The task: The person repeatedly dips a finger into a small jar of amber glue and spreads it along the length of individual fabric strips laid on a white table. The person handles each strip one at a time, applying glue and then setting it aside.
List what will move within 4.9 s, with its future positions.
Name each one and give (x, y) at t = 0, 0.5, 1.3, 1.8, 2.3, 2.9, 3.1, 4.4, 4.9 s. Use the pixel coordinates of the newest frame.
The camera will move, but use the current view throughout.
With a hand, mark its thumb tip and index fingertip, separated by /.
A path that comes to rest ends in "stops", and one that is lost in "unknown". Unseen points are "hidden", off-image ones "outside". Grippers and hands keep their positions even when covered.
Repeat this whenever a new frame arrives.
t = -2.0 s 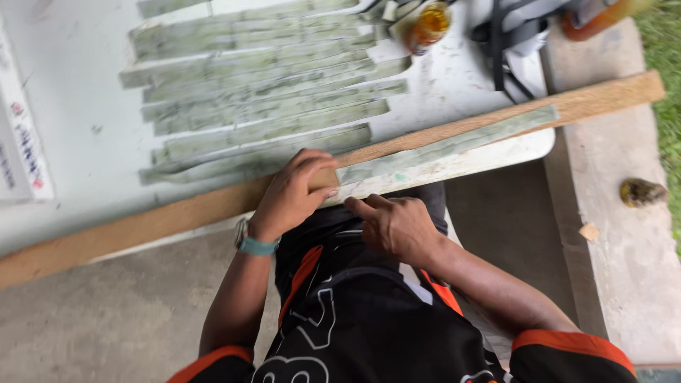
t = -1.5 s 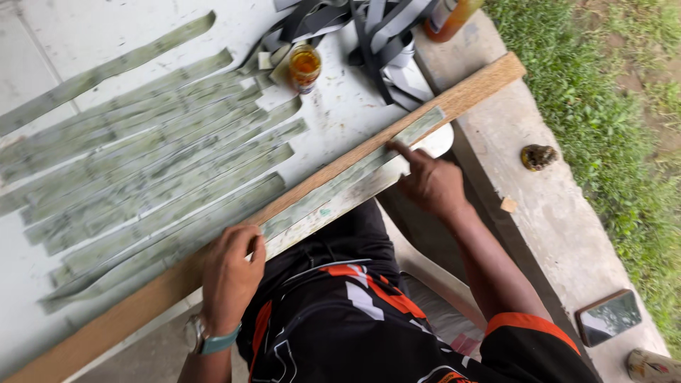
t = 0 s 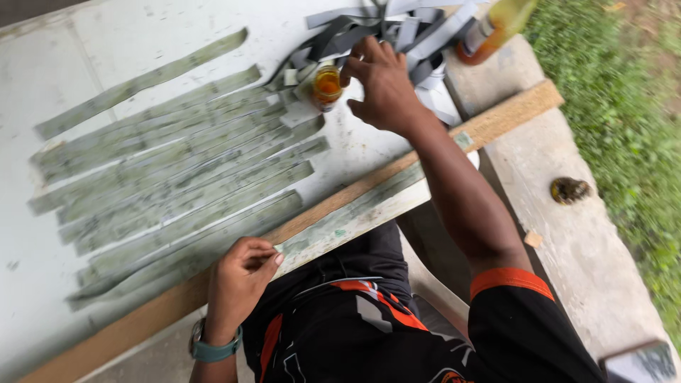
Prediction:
green glue-coated fabric strip: (372, 198) (381, 202) (380, 198) (293, 204) (184, 238) (201, 243) stops
green fabric strip with dark back: hidden hidden hidden hidden hidden hidden hidden outside (629, 56)
tangled pile of grey and black strips: (410, 37) (410, 37) (410, 37) (410, 37) (410, 37) (410, 37) (410, 37) (492, 80) (429, 65)
left hand: (278, 256)/(269, 246) (282, 267)/(281, 247) (280, 257)/(271, 242) (211, 243)/(205, 231) (62, 285)/(49, 268) (45, 314)/(4, 301) (49, 303)/(19, 298) outside (446, 135)/(438, 96)
right hand: (356, 100)/(348, 79) (507, 167)/(479, 144) (418, 226)/(407, 178) (356, 188)/(322, 145) (293, 192)/(258, 170) (389, 80)/(398, 33) (341, 48)/outside outside outside

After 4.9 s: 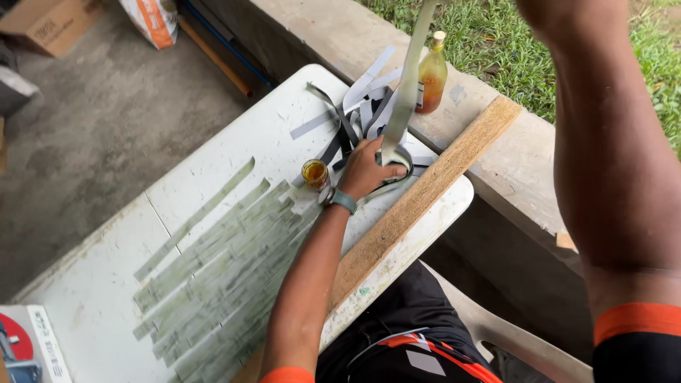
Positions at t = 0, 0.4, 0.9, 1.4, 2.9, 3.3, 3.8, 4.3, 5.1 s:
green fabric strip with dark back: (410, 80) (387, 90) (364, 197) (373, 242) (252, 189) (286, 159) (272, 153) stops
green fabric strip with dark back: hidden hidden hidden hidden hidden hidden (365, 151) (381, 105) (458, 34)
tangled pile of grey and black strips: (372, 122) (357, 138) (357, 138) (357, 138) (357, 138) (357, 138) (347, 137) (381, 125) (367, 127)
left hand: (403, 168)/(386, 142) (384, 132)/(385, 110) (314, 235)/(321, 228) (320, 279)/(329, 289) (153, 261)/(147, 257) (214, 181)/(217, 172) (297, 155)/(281, 138) (382, 120)/(374, 108) (370, 175)/(371, 178)

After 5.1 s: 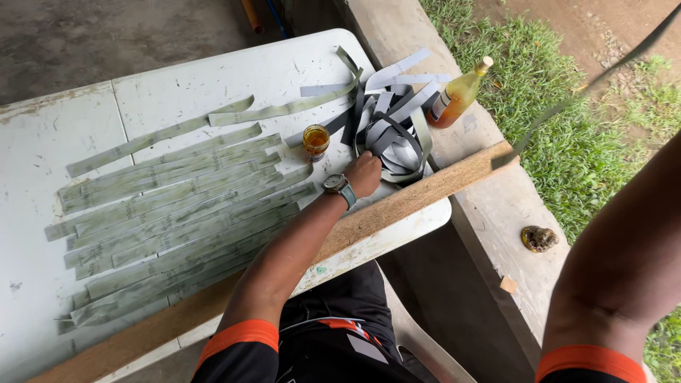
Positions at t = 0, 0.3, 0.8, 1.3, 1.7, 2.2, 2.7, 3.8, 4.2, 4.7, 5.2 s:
green fabric strip with dark back: (591, 87) (510, 95) (395, 171) (404, 172) (311, 94) (303, 102) (306, 103) (299, 91) (299, 91) (299, 91) (281, 95)
green fabric strip with dark back: hidden hidden hidden hidden hidden (424, 122) (410, 120) (456, 76) (302, 121) (227, 214) (216, 219)
left hand: (376, 173)/(374, 175) (407, 153)/(411, 103) (401, 182)/(385, 190) (312, 219)/(321, 207) (225, 102)/(232, 99) (231, 109)/(226, 100) (233, 106)/(215, 103) (358, 164)/(358, 121) (172, 172)/(176, 162) (133, 230)/(141, 226) (121, 244)/(115, 243)
right hand: (527, 78)/outside (483, 135)/(487, 64) (407, 164)/(448, 92) (466, 137)/(495, 94) (397, 70)/(401, 53) (367, 147)/(354, 97) (421, 107)/(417, 63) (563, 4)/outside (429, 80)/(424, 56) (344, 140)/(342, 114) (293, 103)/(276, 67)

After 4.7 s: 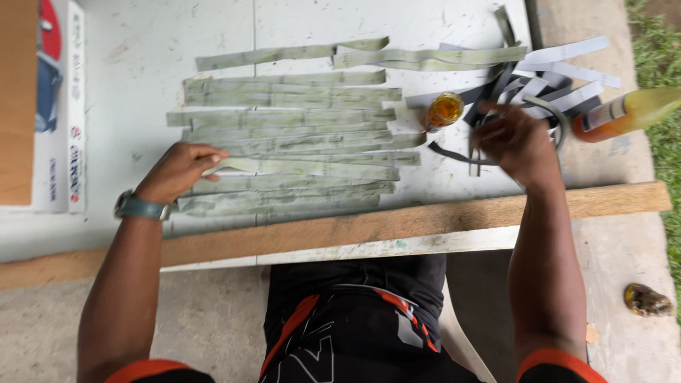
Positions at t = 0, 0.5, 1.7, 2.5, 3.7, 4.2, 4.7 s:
green fabric strip with dark back: (420, 65) (420, 65) (470, 23) (312, 120) (319, 128) hidden hidden
green fabric strip with dark back: (428, 55) (407, 55) (472, 14) (312, 118) (321, 123) hidden hidden
green fabric strip with dark back: (309, 167) (294, 167) (302, 168) stops
dark green-backed fabric strip: hidden hidden hidden hidden (572, 84) (590, 76) (610, 67)
tangled pile of grey and black strips: (527, 96) (527, 96) (527, 96) (527, 96) (527, 96) (527, 96) (528, 113)
left hand: (221, 157)/(226, 153) (207, 167)/(199, 163) (463, 35)/(451, 32) (244, 141)/(236, 122) (319, 89)/(307, 70) (479, 68)/(479, 44) (459, 102)/(453, 73)
right hand: (474, 136)/(482, 105) (414, 68)/(412, 20) (471, 41)/outside (387, 120)/(352, 79) (579, 86)/(599, 55) unknown

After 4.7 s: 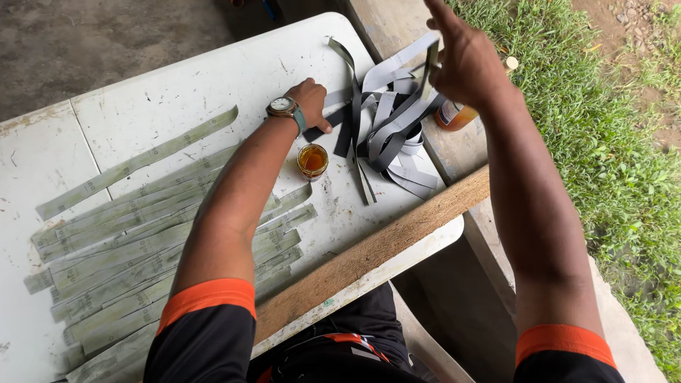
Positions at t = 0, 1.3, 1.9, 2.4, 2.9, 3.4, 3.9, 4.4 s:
dark green-backed fabric strip: (426, 74) (350, 93) (285, 125) stops
light grey fabric strip: hidden hidden (408, 134) (423, 162) (402, 241) (382, 244) (372, 264) (372, 260)
tangled pile of grey and black strips: (392, 122) (400, 121) (394, 130) (397, 137) stops
left hand: (328, 134)/(313, 108) (447, 21)/(415, 48) (326, 241)/(320, 237) (404, 223)/(391, 149) (335, 289)/(331, 266) (291, 297)/(286, 286) (281, 311)/(276, 299) (284, 307)/(279, 300)
right hand: (442, 65)/(432, 1) (542, 16)/outside (405, 163)/(451, 113) (431, 185)/(472, 95) (484, 193)/(520, 151) (492, 183)/(554, 145) (344, 166)/(318, 161) (356, 171)/(324, 171)

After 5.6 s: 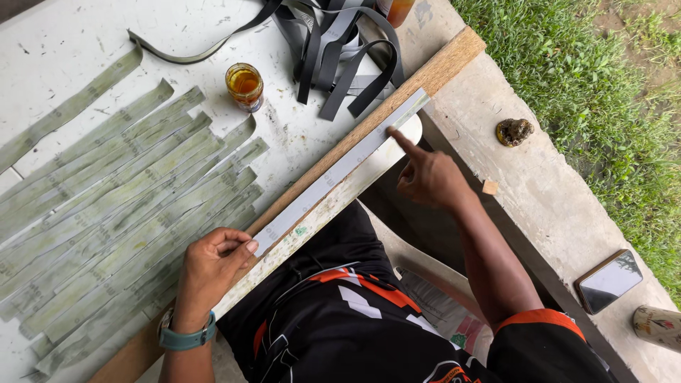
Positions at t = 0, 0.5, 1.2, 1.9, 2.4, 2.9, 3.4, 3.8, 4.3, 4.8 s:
light grey fabric strip: (340, 170) (329, 176) (325, 170) (332, 177) (312, 192) (322, 175) (324, 173) (329, 171) (328, 163) (334, 176)
left hand: (254, 244)/(249, 240) (250, 247)/(240, 232) (242, 238)/(233, 225) (253, 249)/(238, 233) (253, 253)/(238, 233) (242, 244)/(231, 229) (245, 242)/(232, 228) (248, 239)/(234, 225) (244, 231)/(230, 218) (248, 248)/(236, 234)
right hand: (405, 183)/(389, 129) (285, 91)/(249, 82) (305, 111)/(266, 99) (351, 230)/(345, 161) (296, 157)/(280, 130) (274, 84)/(247, 74) (320, 188)/(280, 103) (308, 286)/(278, 215) (318, 267)/(289, 230) (430, 150)/(422, 112)

